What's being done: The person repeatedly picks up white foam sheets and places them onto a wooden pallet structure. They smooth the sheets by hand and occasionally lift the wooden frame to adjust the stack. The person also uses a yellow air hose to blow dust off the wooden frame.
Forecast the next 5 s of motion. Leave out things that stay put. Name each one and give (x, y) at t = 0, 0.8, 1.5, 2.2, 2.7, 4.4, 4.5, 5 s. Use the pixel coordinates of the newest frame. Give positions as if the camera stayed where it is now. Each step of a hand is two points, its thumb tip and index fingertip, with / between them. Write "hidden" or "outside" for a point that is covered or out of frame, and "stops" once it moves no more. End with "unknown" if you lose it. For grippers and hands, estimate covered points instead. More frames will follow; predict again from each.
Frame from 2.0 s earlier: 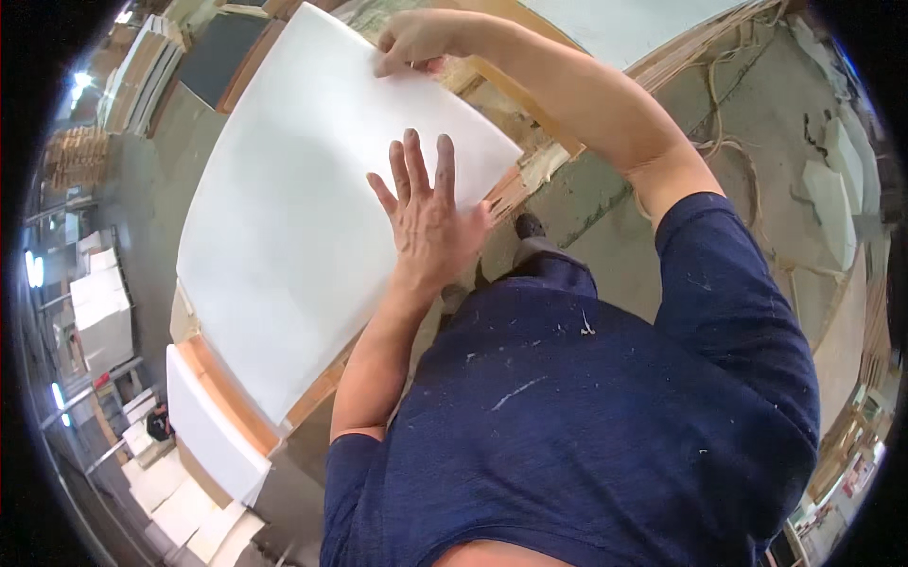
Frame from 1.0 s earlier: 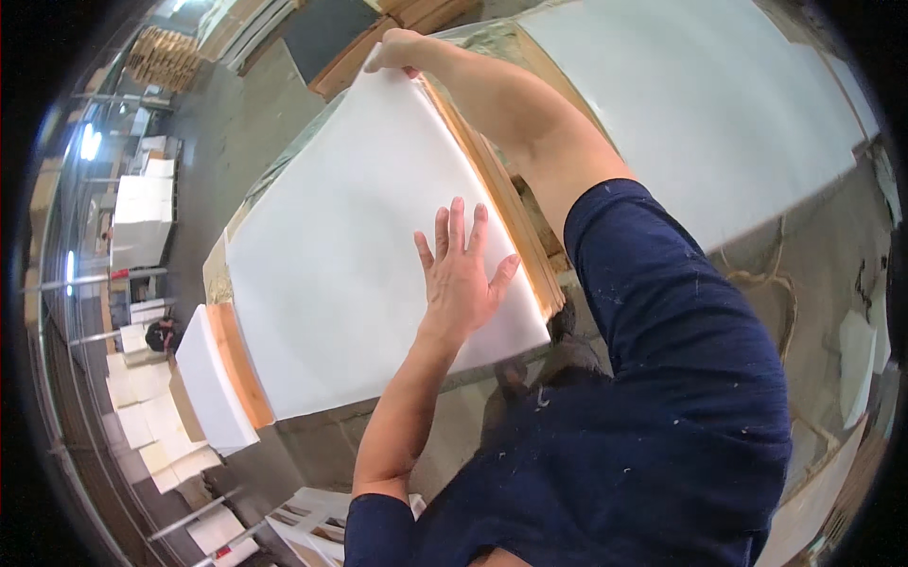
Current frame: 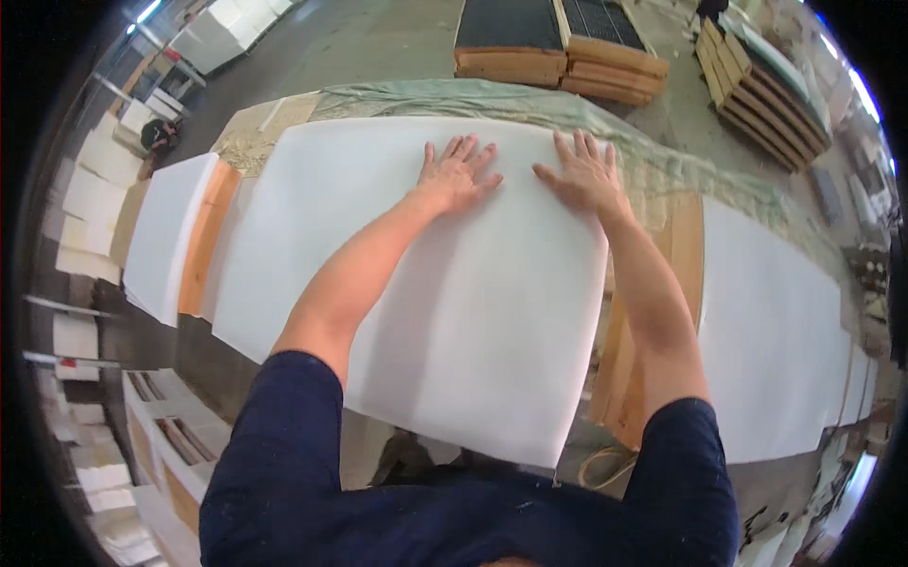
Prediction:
white foam sheet: (433, 276) (383, 260) (396, 253) (328, 297) (367, 287) (87, 413) (55, 317) (225, 114)
hollow plywood frame: (538, 300) (538, 300) (538, 300) (538, 300) (489, 353) hidden hidden hidden
left hand: (498, 181)/(488, 145) (298, 152)/(296, 130) unknown
right hand: (539, 169)/(563, 134) (461, 333)/(533, 332) (487, 383)/(547, 412) (298, 328)/(350, 344) (388, 385)/(397, 353) unknown

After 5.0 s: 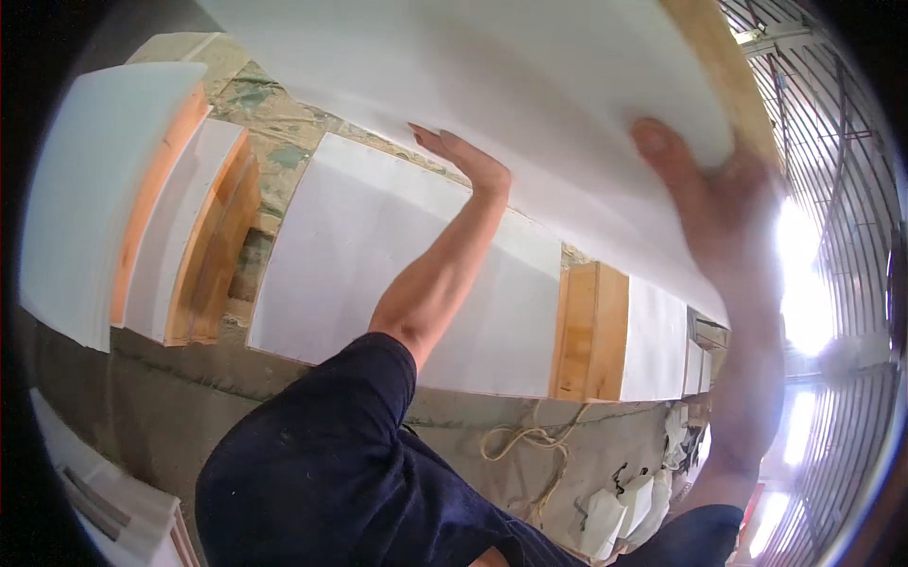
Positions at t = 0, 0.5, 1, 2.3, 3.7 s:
white foam sheet: (511, 92) (340, 281) (433, 399) (375, 382) hidden
hollow plywood frame: (717, 71) (392, 223) (441, 332) (399, 314) (470, 226)
stack of white foam sheets: (99, 191) (99, 191) (99, 191) (99, 191) (50, 205)
left hand: (446, 114)/(415, 109) (459, 238)/(454, 217) (236, 411)/(246, 397) (249, 346)/(280, 342) (59, 336)/(52, 324)
right hand: (631, 128)/(669, 115) (423, 318)/(457, 296) (390, 457)/(408, 430) (501, 413)/(474, 368) (108, 243)/(147, 241)

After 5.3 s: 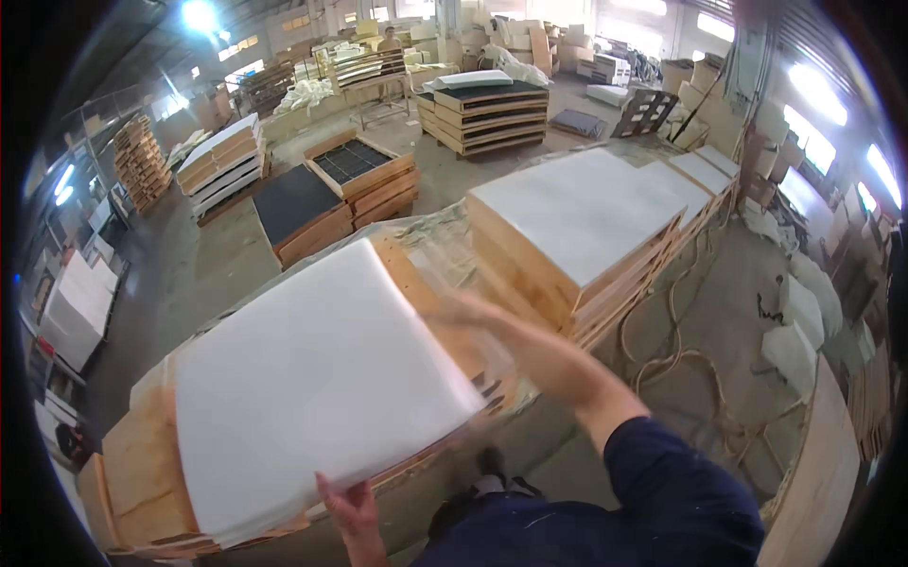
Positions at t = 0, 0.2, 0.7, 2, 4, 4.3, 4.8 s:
stack of white foam sheets: (312, 390) (315, 376) (349, 354) (350, 354) (371, 367) stops
white foam sheet: hidden hidden hidden hidden (620, 172) (611, 194) (599, 203)
left hand: (315, 474)/(326, 454) (321, 457)/(331, 432) (376, 415)/(373, 400) unknown
right hand: (424, 302)/(437, 288) (409, 338)/(427, 315) (526, 146)/(541, 148) (444, 325)/(449, 307) (662, 119)/(660, 106) (659, 132)/(655, 117) (659, 145)/(654, 130)

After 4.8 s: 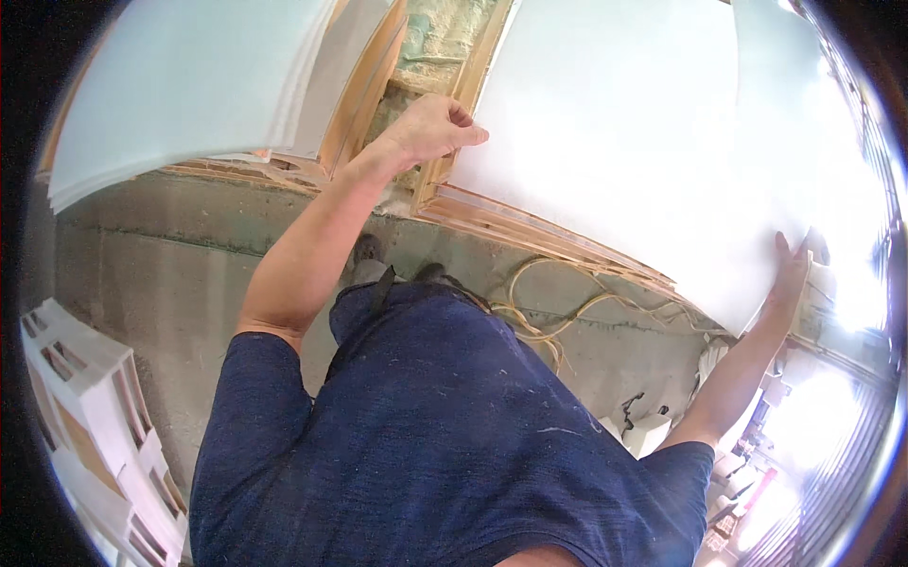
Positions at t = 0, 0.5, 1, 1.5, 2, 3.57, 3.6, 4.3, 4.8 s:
white foam sheet: (645, 142) (648, 131) (629, 119) (623, 125) (620, 162) (712, 231) (708, 228) (706, 214) (672, 193)
left hand: (486, 134)/(467, 134) (485, 137)/(469, 111) (513, 117)/(501, 74) (552, 17)/outside (540, 66)/(537, 33) (679, 291)/(712, 266) (676, 289)/(708, 267) (688, 258)/(700, 242) (725, 102)/(712, 87)
right hand: (780, 232)/(794, 219) (770, 225)/(781, 212) (751, 205)/(762, 190) (741, 186)/(753, 179) (742, 184)/(739, 178) (739, 232)/(728, 221) (734, 230)/(723, 221) (718, 206)/(716, 198) (712, 211)/(718, 201)

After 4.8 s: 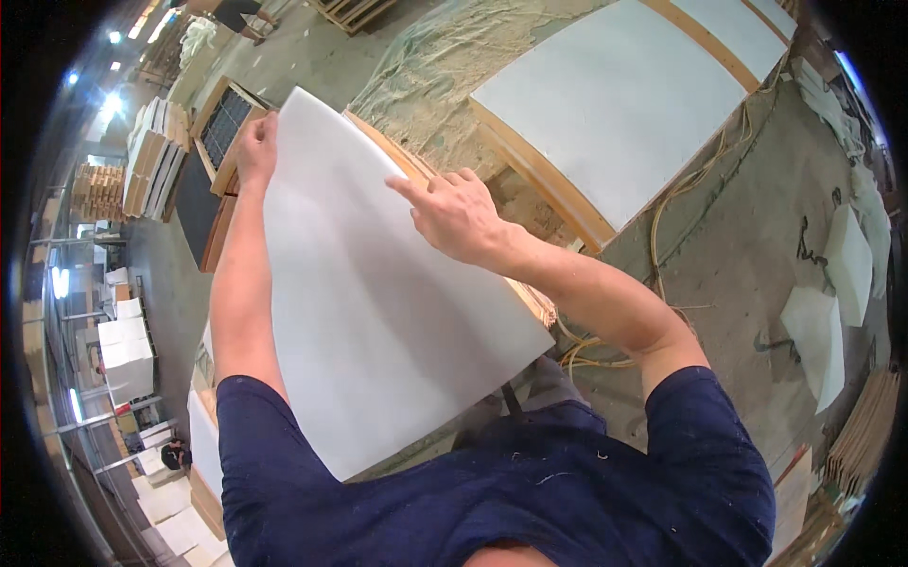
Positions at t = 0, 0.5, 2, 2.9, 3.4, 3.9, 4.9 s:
white foam sheet: (376, 298) (366, 308) (352, 325) (332, 345) (351, 320) (377, 289) (99, 366)
hollow plywood frame: (397, 153) (397, 153) (397, 153) (397, 153) (379, 452) hidden hidden
left hand: (270, 118)/(266, 125) (327, 124)/(313, 118) (394, 445)/(373, 408) (320, 481)/(304, 461) (241, 355)/(235, 337) (245, 239)/(254, 248) (125, 410)/(139, 416)
right hand: (422, 209)/(402, 192) (387, 231)/(379, 192) (451, 399)/(522, 352) (334, 453)/(367, 425) (398, 429)/(392, 396) (415, 423)/(405, 391) unknown

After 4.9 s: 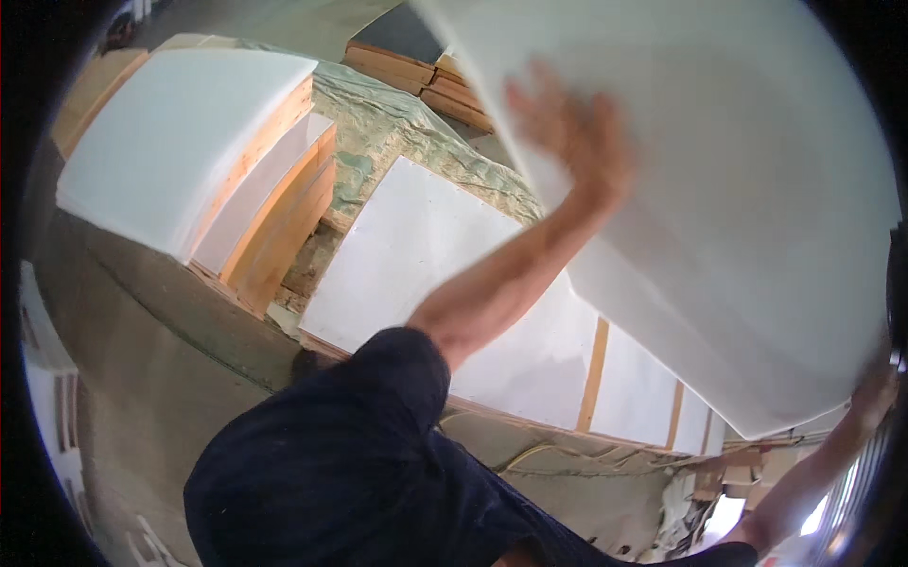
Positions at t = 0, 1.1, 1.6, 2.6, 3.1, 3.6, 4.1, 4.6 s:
white foam sheet: (702, 198) (296, 296) (418, 366) stops
hollow plywood frame: hidden (453, 271) (463, 318) (436, 321) (384, 285) stops
left hand: (599, 98)/(529, 70) (399, 419)/(406, 427) (248, 205)/(255, 199) (284, 231)/(280, 220) (212, 262)/(239, 261) (249, 277)/(289, 304) (131, 278)/(156, 280) (82, 226)/(120, 210)

